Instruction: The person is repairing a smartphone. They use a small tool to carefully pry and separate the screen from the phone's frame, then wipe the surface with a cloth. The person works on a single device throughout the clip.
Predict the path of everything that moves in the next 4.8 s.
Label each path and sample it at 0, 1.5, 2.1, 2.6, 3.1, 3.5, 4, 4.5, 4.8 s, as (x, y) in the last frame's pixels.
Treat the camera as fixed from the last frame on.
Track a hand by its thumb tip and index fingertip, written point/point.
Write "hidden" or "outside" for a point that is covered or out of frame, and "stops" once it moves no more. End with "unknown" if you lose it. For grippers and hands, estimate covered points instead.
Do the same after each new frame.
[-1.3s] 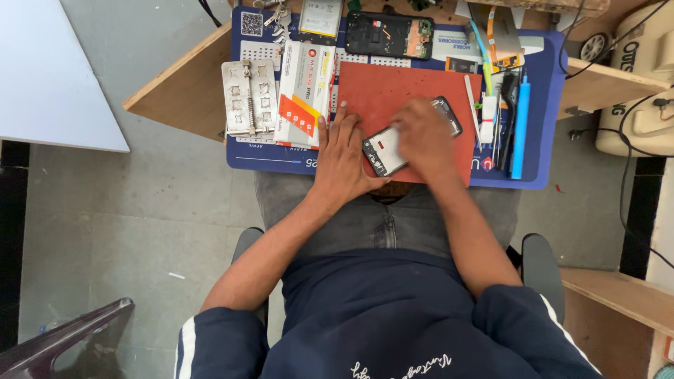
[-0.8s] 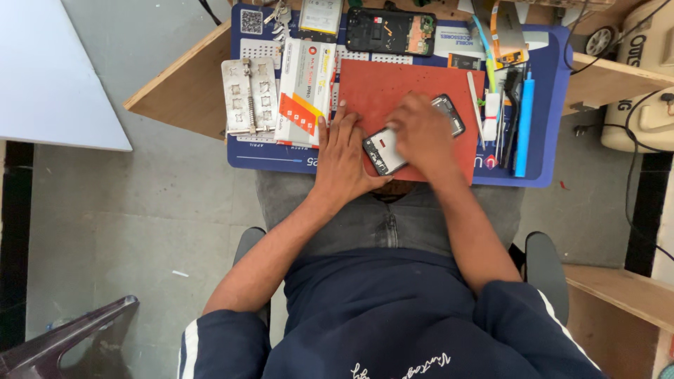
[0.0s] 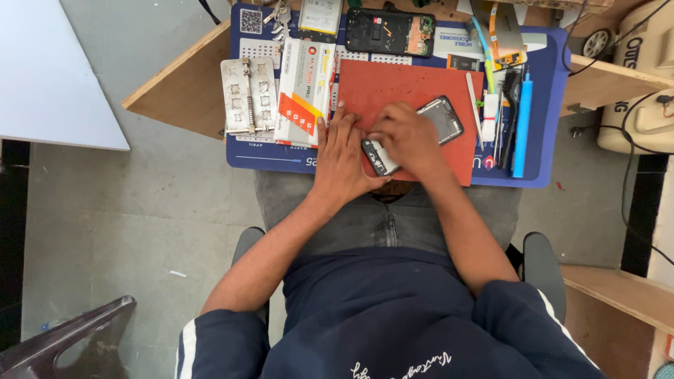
black phone frame with silver plate: (413, 136) (410, 137) (406, 135) (402, 132) (402, 133) (402, 133) (372, 112) (383, 120) (393, 132)
small thin metal blade: hidden hidden hidden hidden (405, 131) (404, 133) (466, 98) (449, 100) (446, 97)
left hand: (385, 177)/(363, 134) (384, 176)/(362, 136) (383, 176)/(359, 138) (384, 177)/(356, 137) (382, 175)/(354, 137) (383, 171)/(354, 137) (376, 158)/(346, 121) (379, 180)/(399, 147) (393, 179)/(392, 130)
right hand: (382, 130)/(384, 128) (403, 115)/(407, 107) (414, 115)/(413, 99) (412, 118)/(416, 111) (406, 129)/(416, 126) (406, 137)/(412, 134) (470, 90)/(471, 93) (457, 95)/(458, 98) (453, 96)/(455, 96)

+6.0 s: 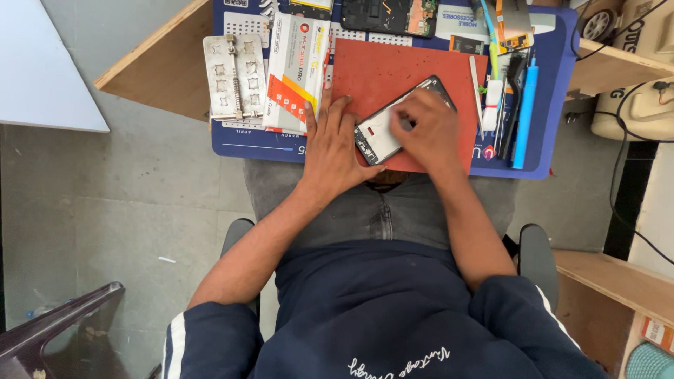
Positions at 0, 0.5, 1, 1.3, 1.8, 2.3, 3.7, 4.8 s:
right hand: (399, 110)/(403, 109) (398, 109)/(402, 106) (396, 107)/(399, 105) (396, 108)/(399, 106) (394, 109)/(397, 106) (397, 108)/(399, 106) (391, 108)/(395, 108) (383, 112)/(388, 116)

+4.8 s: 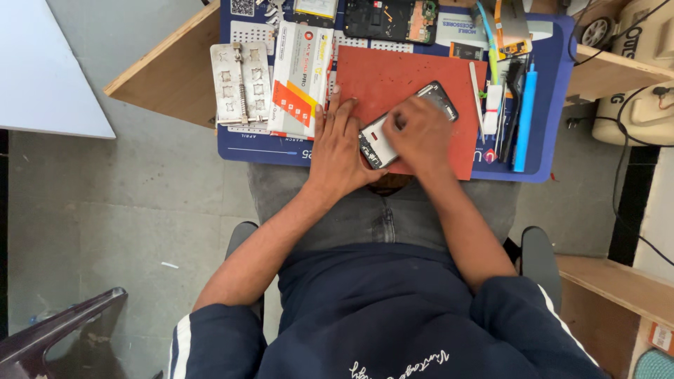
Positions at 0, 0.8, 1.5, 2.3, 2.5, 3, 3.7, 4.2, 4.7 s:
small thin metal blade: (398, 120) (431, 100) (411, 112) (425, 102) (406, 117) (417, 108) (409, 114) (432, 98) (420, 108)
right hand: (385, 117)/(390, 121) (418, 97)/(422, 93) (405, 110)/(409, 109) (417, 98)/(422, 102) (402, 110)/(408, 110) (408, 105)/(414, 107) (408, 104)/(412, 105) (418, 96)/(423, 99) (411, 100)/(416, 102)

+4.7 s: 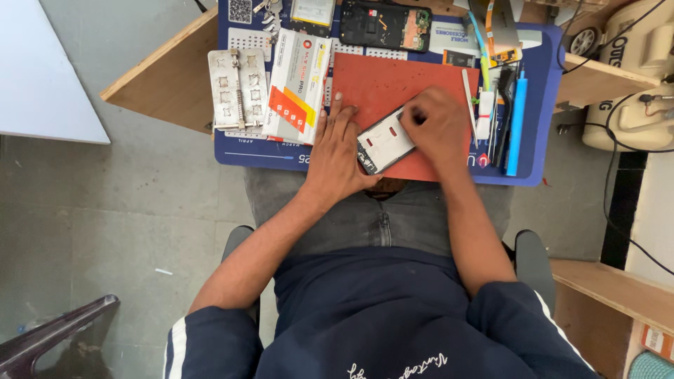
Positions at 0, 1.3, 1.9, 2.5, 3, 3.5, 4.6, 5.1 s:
small thin metal blade: (415, 114) (441, 98) (426, 101) (432, 100) (417, 112) (431, 105) stops
right hand: (406, 106)/(411, 108) (435, 94)/(437, 93) (423, 100)/(425, 99) (426, 96)/(428, 98) (416, 100)/(419, 103) (420, 100)/(424, 101) stops

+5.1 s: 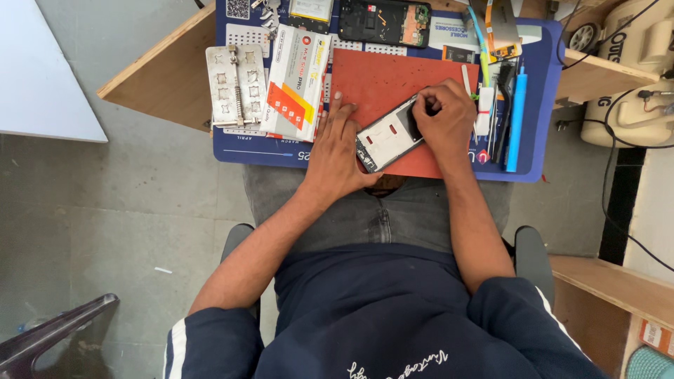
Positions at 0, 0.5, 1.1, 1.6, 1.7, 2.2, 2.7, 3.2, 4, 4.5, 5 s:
small thin metal blade: (427, 102) (409, 113) (404, 116) (411, 113) (409, 115) (404, 120) (418, 110) (392, 131) stops
right hand: (418, 97)/(422, 97) (405, 108)/(408, 107) (401, 110)/(404, 109) (403, 113)/(407, 112) (402, 113)/(406, 112) (400, 113)/(404, 113) (401, 110)/(405, 109) (385, 121)/(391, 121) (382, 124)/(388, 124) stops

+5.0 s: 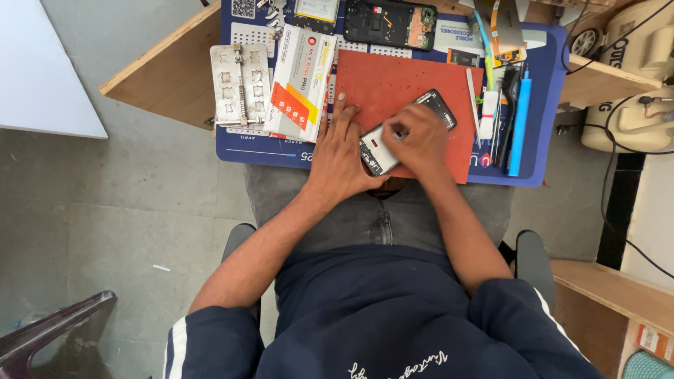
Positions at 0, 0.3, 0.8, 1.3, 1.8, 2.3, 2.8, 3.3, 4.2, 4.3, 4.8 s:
small thin metal blade: (397, 130) (398, 128) (396, 121) (398, 132) (387, 139) (398, 132) (407, 123) (427, 112) hidden hidden hidden
blue and green toothbrush: (488, 48) (488, 48) (488, 48) (488, 48) (488, 48) (488, 48) (488, 48) (488, 48) (477, 36) (486, 24) (432, 115)
right hand: (385, 125)/(390, 126) (388, 125)/(392, 126) (394, 122)/(393, 113) (388, 127)/(391, 125) (382, 131)/(388, 132) (385, 127)/(392, 129) (394, 120)/(398, 125) (420, 103)/(424, 106) (502, 55)/(511, 40) (507, 51)/(510, 37) (460, 133)/(447, 123)

